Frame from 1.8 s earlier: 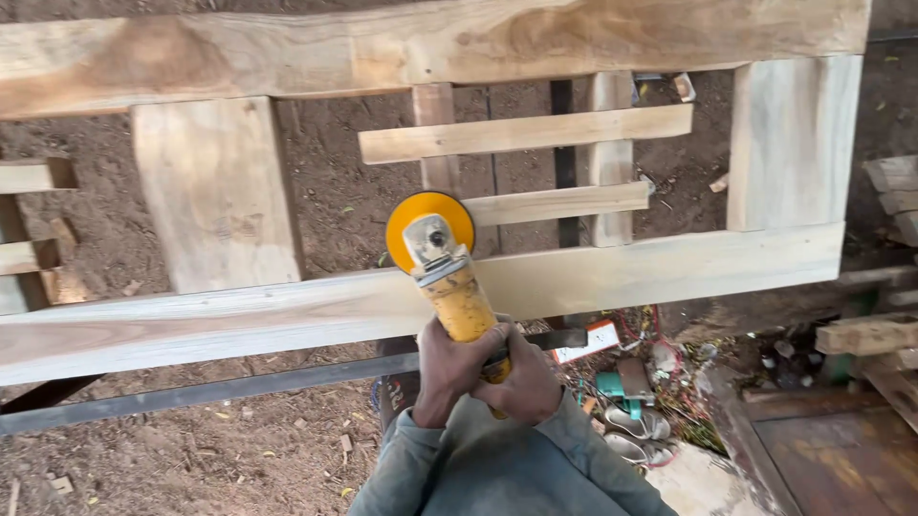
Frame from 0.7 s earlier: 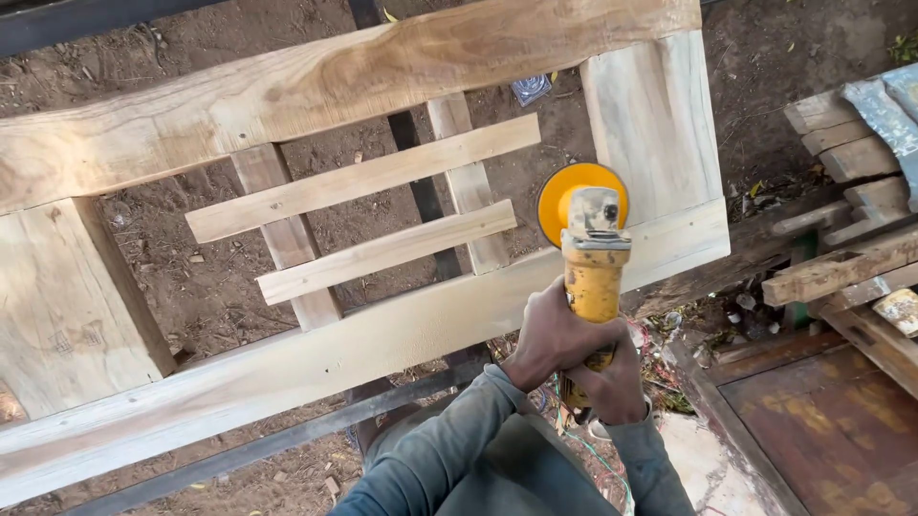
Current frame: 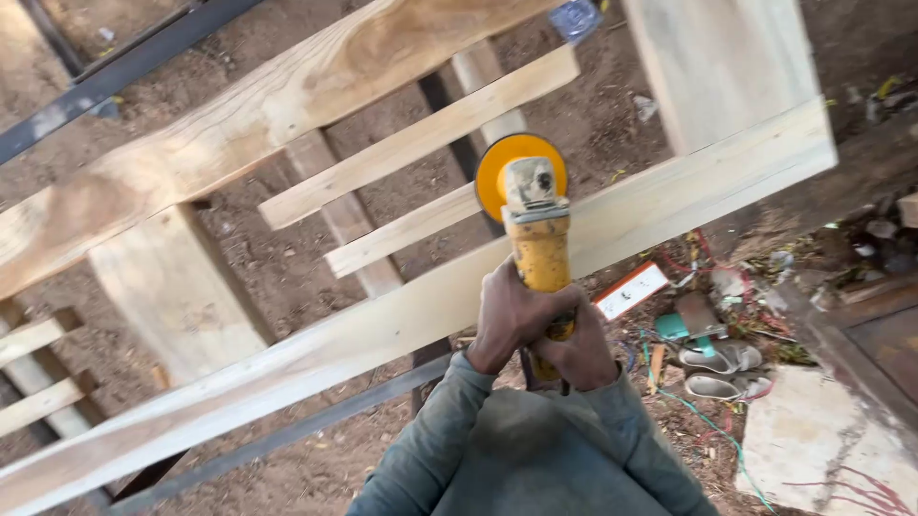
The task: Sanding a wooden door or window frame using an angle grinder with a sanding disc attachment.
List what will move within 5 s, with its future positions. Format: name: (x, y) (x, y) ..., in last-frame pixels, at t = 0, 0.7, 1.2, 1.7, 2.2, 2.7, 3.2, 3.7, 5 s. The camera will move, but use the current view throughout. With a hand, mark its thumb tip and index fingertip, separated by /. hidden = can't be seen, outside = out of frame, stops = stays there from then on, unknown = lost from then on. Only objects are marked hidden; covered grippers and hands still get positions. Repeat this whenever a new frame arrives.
yellow angle grinder with sanding disc: (539, 244) (365, 320) (427, 326) (401, 322) (406, 315) (549, 265) (609, 239) (552, 242) (320, 346)
left hand: (576, 289)/(548, 272) (410, 359)/(406, 349) (460, 381)/(449, 357) (437, 363)/(425, 342) (450, 344)/(442, 333) (585, 302)/(562, 282) (645, 285)/(610, 262) (593, 286)/(561, 268) (371, 384)/(366, 367)
right hand: (530, 342)/(546, 300) (378, 413)/(398, 358) (443, 429)/(459, 376) (436, 413)/(440, 349) (436, 408)/(441, 347) (563, 362)/(575, 318) (593, 334)/(610, 297) (536, 337)/(555, 295) (327, 451)/(353, 366)

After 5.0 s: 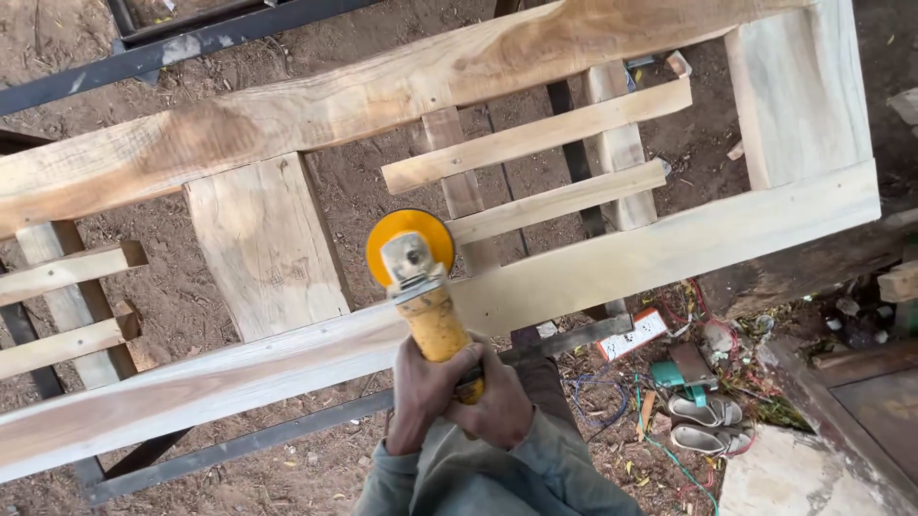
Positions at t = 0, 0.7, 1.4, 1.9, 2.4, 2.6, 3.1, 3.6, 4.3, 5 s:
yellow angle grinder with sanding disc: (429, 311) (516, 270) (686, 235) (629, 242) (588, 259) (544, 274) (398, 331) (473, 297) (551, 263) (672, 247)
left hand: (475, 349)/(462, 337) (567, 300)/(555, 294) (740, 266)/(703, 250) (681, 280)/(642, 266) (629, 299)/(600, 280) (582, 315)/(554, 298) (448, 364)/(433, 358) (522, 333)/(503, 323) (601, 296)/(587, 291) (721, 291)/(680, 269)
right hand: (435, 403)/(453, 334) (534, 354)/(541, 301) (667, 324)/(679, 295) (610, 328)/(622, 292) (562, 344)/(575, 315) (526, 361)/(540, 326) (411, 432)/(424, 371) (485, 387)/(496, 336) (558, 354)/(567, 303) (648, 335)/(662, 298)

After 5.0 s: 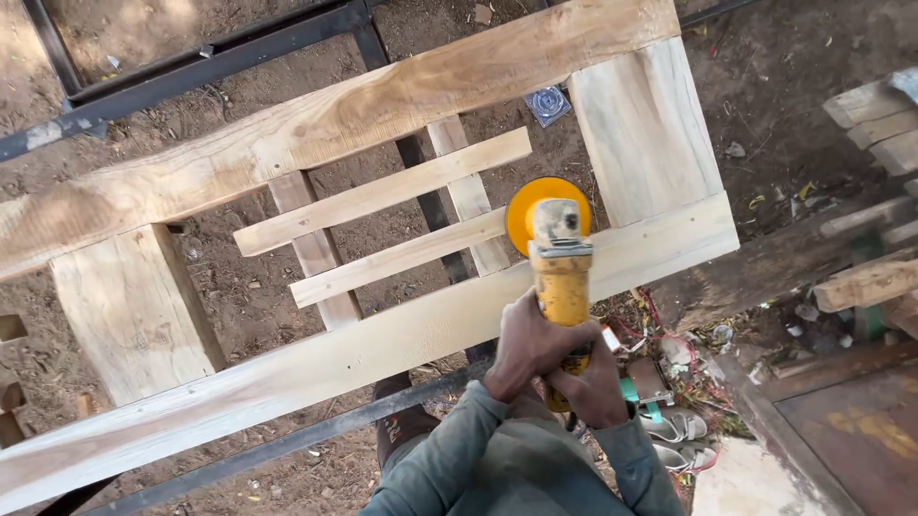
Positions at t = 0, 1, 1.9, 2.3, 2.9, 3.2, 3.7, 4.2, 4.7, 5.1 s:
yellow angle grinder with sanding disc: (561, 280) (447, 296) (307, 352) (338, 370) (343, 363) (354, 357) (361, 349) (401, 334) (527, 303) (453, 295)
left hand: (596, 327)/(568, 302) (475, 343)/(457, 330) (341, 398)/(340, 381) (360, 423)/(356, 402) (358, 406)/(351, 375) (369, 400)/(365, 372) (383, 386)/(380, 364) (437, 374)/(428, 357) (544, 358)/(528, 327) (497, 346)/(481, 331)
right hand: (543, 369)/(561, 329) (430, 388)/(451, 348) (315, 441)/(340, 393) (342, 480)/(366, 423) (375, 448)/(382, 401) (386, 442)/(394, 397) (387, 435)/(396, 382) (410, 432)/(427, 375) (511, 395)/(534, 361) (441, 389)/(465, 335)

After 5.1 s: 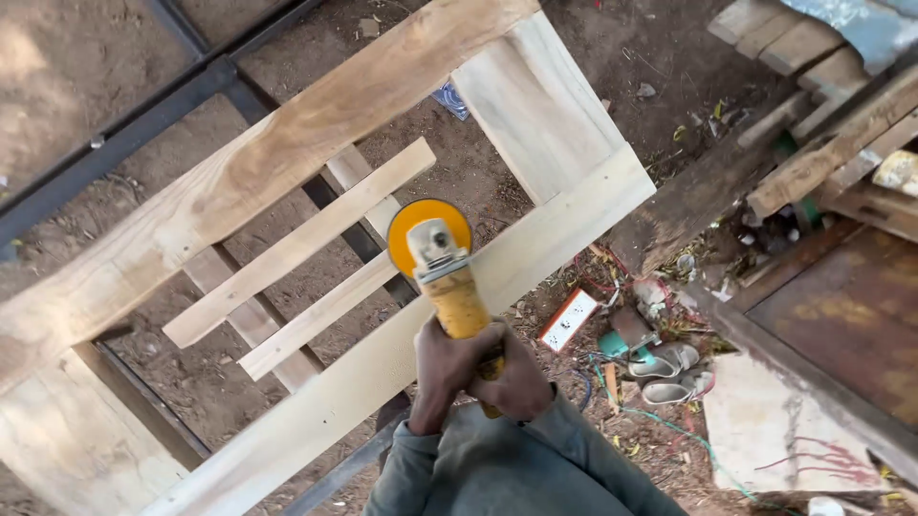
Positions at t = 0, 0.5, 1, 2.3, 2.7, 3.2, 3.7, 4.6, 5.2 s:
yellow angle grinder with sanding disc: (453, 294) (456, 293) (366, 363) (583, 397) (612, 368) (644, 349) (582, 334) (324, 357) (346, 339)
left hand: (503, 329)/(486, 321) (493, 334)/(471, 325) (404, 408)/(397, 390) (349, 384)/(290, 354) (405, 325)/(333, 309) (477, 271)/(415, 240) (483, 396)/(461, 361) (347, 373)/(348, 369) (369, 352)/(373, 350)
right hand: (463, 383)/(473, 329) (452, 384)/(464, 336) (372, 456)/(382, 407) (535, 471)/(555, 431) (566, 443)/(583, 405) (597, 426)/(608, 386) (559, 419)/(568, 378) (368, 428)/(362, 374) (397, 398)/(383, 353)

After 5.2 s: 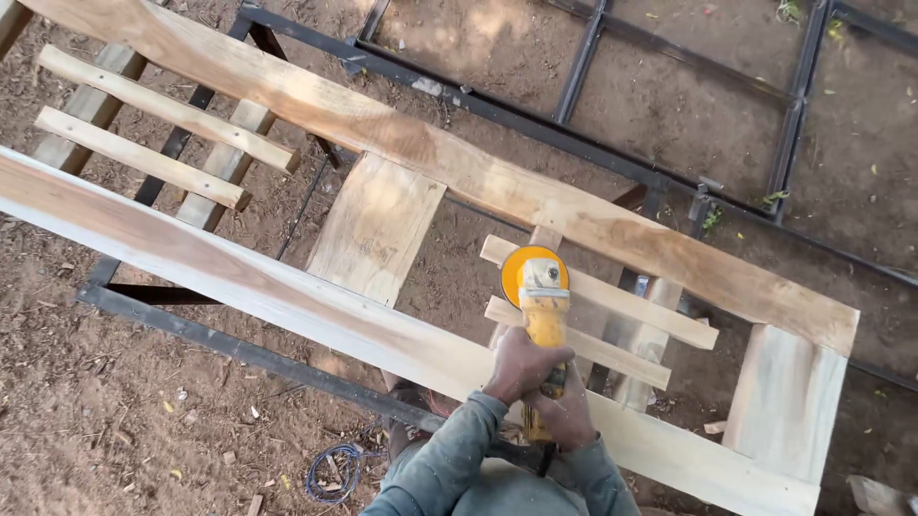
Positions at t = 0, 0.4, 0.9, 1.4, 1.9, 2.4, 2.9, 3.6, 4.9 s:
yellow angle grinder with sanding disc: (544, 324) (521, 316) (497, 293) (505, 299) (490, 298) (504, 309) (563, 337) (651, 371) (489, 308)
left hand: (568, 352)/(553, 350) (543, 343)/(525, 343) (513, 313)/(500, 316) (519, 324)/(503, 321) (508, 323)/(494, 316) (527, 339)/(515, 334) (589, 372)/(573, 362) (672, 409)/(647, 386) (510, 350)/(498, 341)
right hand: (524, 391)/(541, 356) (501, 380)/(516, 352) (474, 363)/(497, 332) (479, 373)/(506, 341) (456, 368)/(485, 339) (467, 375)/(500, 347) (519, 398)/(551, 375) (594, 410)/(623, 400) (438, 378)/(470, 349)

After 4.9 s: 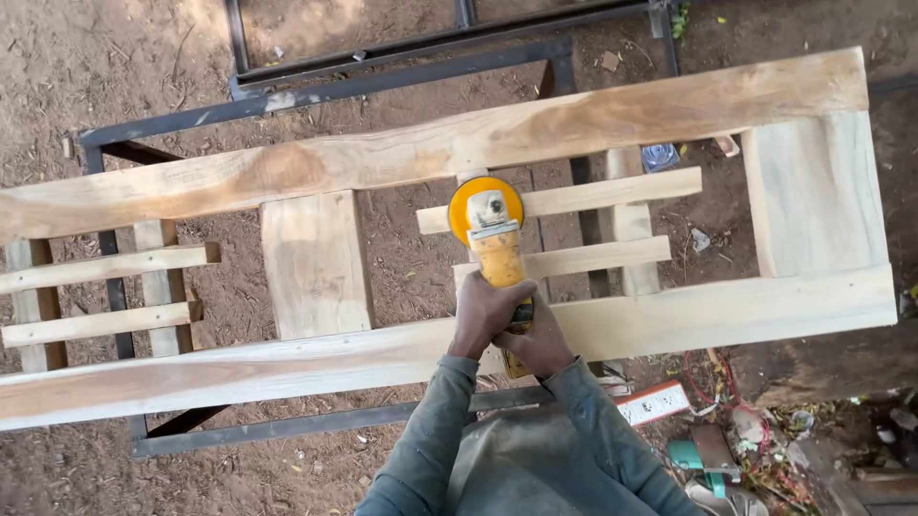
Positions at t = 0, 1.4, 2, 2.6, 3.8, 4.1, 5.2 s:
yellow angle grinder with sanding disc: (496, 257) (556, 232) (711, 228) (635, 207) (452, 270) (422, 273) (431, 253)
left hand: (531, 282)/(521, 278) (595, 252)/(584, 256) (746, 259)/(714, 250) (670, 235)/(643, 232) (489, 296)/(472, 296) (462, 293)/(452, 295) (464, 267)/(460, 270)
right hand: (492, 338)/(506, 298) (561, 308)/(581, 269) (675, 301)/(705, 272) (608, 282)/(631, 249) (453, 356)/(472, 312) (430, 357)/(453, 305) (438, 330)/(452, 281)

